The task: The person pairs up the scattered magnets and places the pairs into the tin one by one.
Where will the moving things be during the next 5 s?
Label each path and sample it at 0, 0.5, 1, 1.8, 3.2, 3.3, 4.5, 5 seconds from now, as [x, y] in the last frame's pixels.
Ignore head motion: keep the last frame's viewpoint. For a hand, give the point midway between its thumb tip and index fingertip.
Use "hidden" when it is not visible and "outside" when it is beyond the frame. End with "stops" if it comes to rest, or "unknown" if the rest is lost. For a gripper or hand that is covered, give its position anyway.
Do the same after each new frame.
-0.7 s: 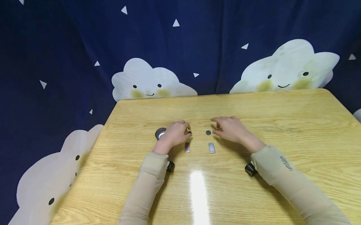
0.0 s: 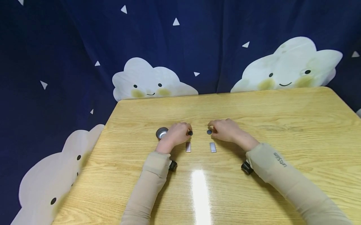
dark round magnet: [191, 133] [191, 133] [193, 134] [197, 134] [198, 134] [198, 134] hidden hidden
dark round magnet: [209, 132] [209, 131] [208, 132] [205, 133] [198, 134] stops
left hand: [192, 133] [192, 134] [194, 134] [197, 134] [196, 132] [195, 131] [184, 128] [177, 128]
right hand: [211, 130] [211, 134] [209, 134] [207, 134] [202, 133] stops

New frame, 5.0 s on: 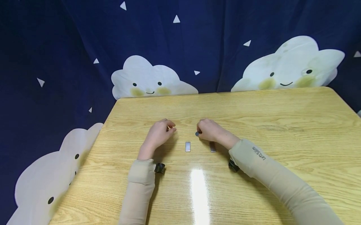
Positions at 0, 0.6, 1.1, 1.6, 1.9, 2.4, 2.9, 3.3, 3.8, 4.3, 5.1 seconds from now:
dark round magnet: [197, 134] [198, 133] [197, 133] [195, 132] [191, 132] [184, 131] [178, 131] [171, 131] [166, 131] [164, 133] [164, 134]
left hand: [177, 128] [168, 127] [166, 131] [168, 133] stops
right hand: [200, 134] [201, 134] [200, 134] [198, 133] [194, 131] [187, 130] [180, 131] [175, 131] [170, 131] [168, 132] [170, 135]

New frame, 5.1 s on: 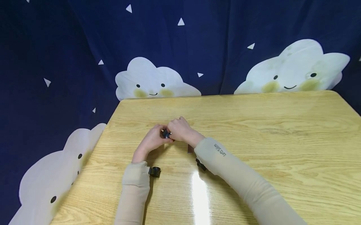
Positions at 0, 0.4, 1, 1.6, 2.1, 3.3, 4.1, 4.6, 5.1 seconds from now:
small round red metal tin: [167, 134] [167, 134] [170, 134] [172, 134] [175, 136] [170, 134] stops
silver rectangular magnet: [215, 149] [215, 149] [215, 149] [215, 149] [215, 149] [215, 148] [213, 148] [208, 146] [204, 146]
left hand: [173, 135] [173, 134] [173, 134] [177, 133] [184, 136] [193, 151] [193, 149] [194, 150] [196, 149]
right hand: [173, 136] [173, 135] [177, 131] [189, 131] [196, 134] [215, 150] [215, 149] [210, 148] [206, 147]

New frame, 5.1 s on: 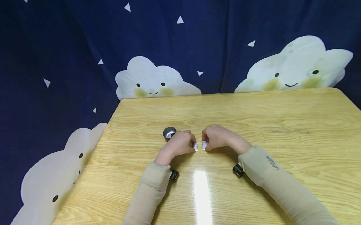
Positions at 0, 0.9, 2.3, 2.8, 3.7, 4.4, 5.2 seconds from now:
silver rectangular magnet: [196, 146] [199, 147] [197, 147] [198, 146] [196, 145] [190, 141] [180, 129]
silver rectangular magnet: [204, 145] [202, 146] [201, 146] [201, 144] [201, 146] [195, 141] [183, 130]
left hand: [197, 148] [198, 149] [190, 136] [181, 130] [173, 133] stops
right hand: [207, 146] [204, 147] [202, 147] [201, 145] [199, 142] [193, 138] [183, 126]

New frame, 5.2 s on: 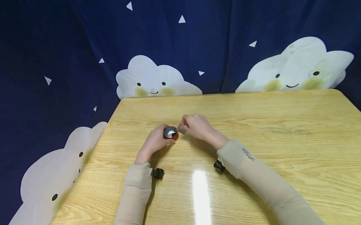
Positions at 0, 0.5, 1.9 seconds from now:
silver rectangular magnet: [180, 128] [172, 129] [168, 133]
silver rectangular magnet: [184, 130] [175, 130] [171, 133]
right hand: [184, 126] [177, 124] [172, 132]

